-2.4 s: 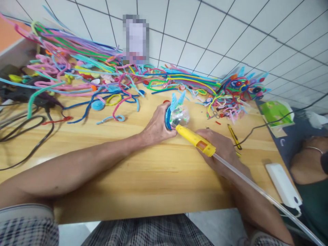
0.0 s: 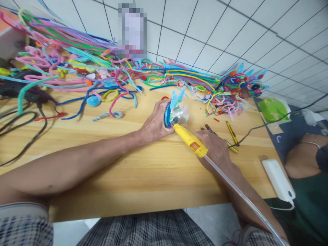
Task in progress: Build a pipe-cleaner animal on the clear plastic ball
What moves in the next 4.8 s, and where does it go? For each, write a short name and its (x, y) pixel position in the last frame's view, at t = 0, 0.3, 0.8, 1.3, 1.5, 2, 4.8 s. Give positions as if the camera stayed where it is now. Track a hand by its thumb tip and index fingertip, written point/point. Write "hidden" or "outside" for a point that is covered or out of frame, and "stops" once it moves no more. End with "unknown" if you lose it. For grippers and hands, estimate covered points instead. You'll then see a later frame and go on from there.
clear plastic ball with blue pipe-cleaner ears: (177, 113) (177, 114) (177, 114) (177, 113) (177, 113) (177, 114) (185, 125)
yellow hot glue gun: (191, 141) (191, 141) (191, 141) (193, 140) (192, 140) (193, 141) (260, 132)
left hand: (180, 130)/(174, 101) (180, 130)/(174, 100) (179, 130)/(175, 101) (178, 130)/(174, 102) (179, 130)/(174, 102) (179, 129)/(174, 102) (187, 144)/(182, 111)

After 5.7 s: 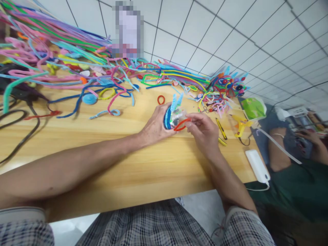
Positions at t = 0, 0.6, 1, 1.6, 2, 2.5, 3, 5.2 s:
left hand: (179, 130)/(175, 104) (180, 132)/(176, 105) (179, 132)/(176, 106) (179, 132)/(176, 105) (180, 133)/(177, 106) (181, 136)/(178, 106) (174, 129)/(176, 105) unknown

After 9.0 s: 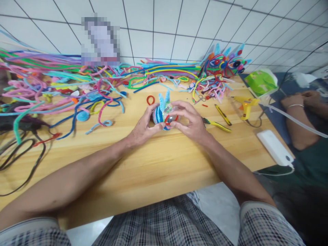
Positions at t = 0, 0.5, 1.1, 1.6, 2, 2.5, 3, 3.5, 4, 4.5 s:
red pipe-cleaner oval loop: (171, 120) (171, 121) (168, 118) (161, 123) stops
left hand: (165, 126)/(161, 105) (165, 127)/(161, 106) (168, 129)/(154, 104) (164, 126)/(162, 118) (162, 125)/(163, 118) (163, 125)/(164, 118) stops
right hand: (170, 123)/(167, 115) (171, 124)/(168, 115) (168, 122)/(168, 115) (168, 124)/(165, 118) (172, 118)/(174, 112) (169, 119)/(174, 114) (170, 119)/(176, 113) (170, 119)/(176, 113) (170, 119)/(174, 113) (247, 109)/(248, 109)

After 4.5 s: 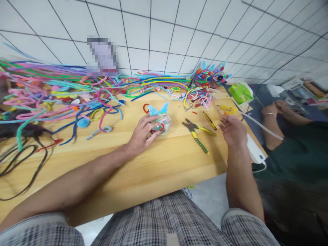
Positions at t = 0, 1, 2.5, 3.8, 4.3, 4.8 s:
yellow hot glue gun: (230, 111) (230, 111) (230, 111) (230, 111) (229, 110) (228, 104)
right hand: (226, 116)/(228, 116) (206, 139)/(206, 135) (230, 131)/(233, 134) (190, 106)/(193, 101) (224, 115)/(228, 114) (220, 107)/(220, 108)

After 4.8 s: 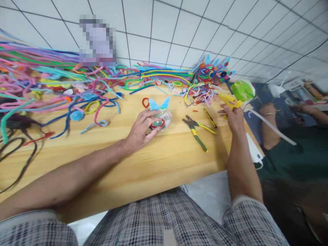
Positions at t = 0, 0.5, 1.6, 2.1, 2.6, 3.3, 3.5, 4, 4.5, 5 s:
yellow hot glue gun: (232, 102) (195, 113) (190, 121) stops
right hand: (223, 104)/(223, 106) (190, 122)/(185, 121) (186, 130)/(181, 129) (186, 130)/(181, 131) (185, 130)/(181, 131) (185, 131)/(182, 131) (185, 131)/(182, 132) (185, 131)/(183, 133) stops

